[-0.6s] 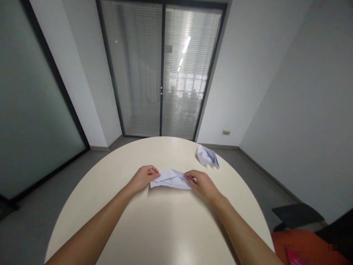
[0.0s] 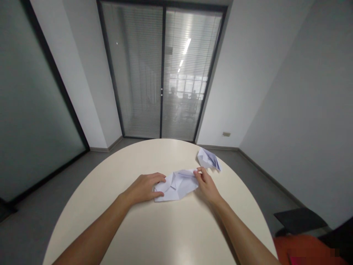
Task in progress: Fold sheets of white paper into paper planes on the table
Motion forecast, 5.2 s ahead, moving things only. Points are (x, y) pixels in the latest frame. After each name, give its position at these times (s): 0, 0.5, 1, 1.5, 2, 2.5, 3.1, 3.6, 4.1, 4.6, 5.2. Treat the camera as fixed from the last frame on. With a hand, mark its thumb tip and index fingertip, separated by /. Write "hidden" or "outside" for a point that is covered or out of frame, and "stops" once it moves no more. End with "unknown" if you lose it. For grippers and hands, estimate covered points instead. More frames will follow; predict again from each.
white paper sheet with fold creases: (176, 185) (172, 178) (165, 164) (166, 164) (168, 167) (160, 174) (162, 186) (154, 186) stops
white paper sheet with fold creases: (204, 159) (204, 159) (204, 159) (204, 159) (204, 159) (204, 159) (203, 159) (186, 161) (169, 168) (167, 168) (173, 170)
left hand: (162, 195)/(167, 183) (162, 172)/(162, 178) (153, 163)/(155, 168) (157, 166)/(160, 169) (162, 171)/(164, 168) (143, 162)/(143, 159) (162, 187)/(164, 175) (167, 172)/(167, 163) (168, 173)/(162, 160) (158, 164)/(158, 158) (160, 165)/(164, 162)
right hand: (195, 172)/(195, 175) (191, 171)/(195, 171) (180, 180)/(184, 174) (185, 175)/(186, 173) (184, 174)/(181, 171) (182, 177)/(181, 173) (202, 169)/(203, 159) (187, 170)/(183, 168) (172, 183)/(170, 183) (177, 174)/(174, 173) (180, 172)/(177, 170)

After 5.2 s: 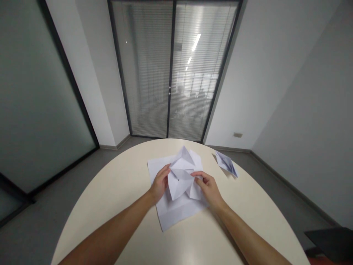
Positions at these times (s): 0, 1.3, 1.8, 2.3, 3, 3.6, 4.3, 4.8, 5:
white paper sheet with fold creases: (174, 205) (174, 205) (174, 205) (174, 205) (174, 205) (174, 205) (176, 191) (181, 195) (187, 195)
white paper sheet with fold creases: (184, 174) (183, 177) (183, 174) (182, 175) (186, 156) (183, 172) (154, 141) (182, 171) (183, 175)
right hand: (193, 178)/(191, 176) (195, 177)/(197, 168) (202, 173)/(206, 164) (206, 171)/(210, 163) (209, 176)/(204, 168) (191, 195)/(183, 196) (186, 207)/(177, 205) (195, 189)/(189, 186) (198, 184)/(196, 185)

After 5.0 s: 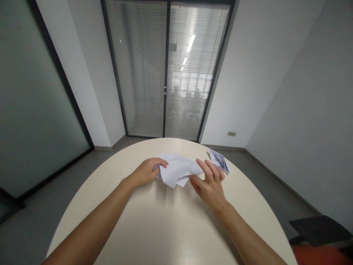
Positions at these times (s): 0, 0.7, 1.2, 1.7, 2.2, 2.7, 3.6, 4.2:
white paper sheet with fold creases: (181, 182) (148, 170) stops
white paper sheet with fold creases: (178, 169) (181, 183) (183, 188) (180, 196) stops
folded white paper: (217, 159) (217, 159) (218, 161) (184, 164) (183, 169) (186, 173) (179, 168) (183, 170)
left hand: (158, 169)/(167, 168) (168, 205)/(173, 182) (175, 189)/(174, 183) (169, 162)/(161, 154) (172, 168)/(170, 161) (175, 181)/(176, 168) (167, 161)/(167, 167) (169, 169)/(173, 167)
right hand: (192, 177)/(190, 178) (194, 188)/(194, 181) (226, 174)/(223, 172) (203, 172)/(200, 170) (199, 170)/(200, 172) (209, 164)/(210, 167) (195, 177)/(191, 171) (200, 173)/(199, 170)

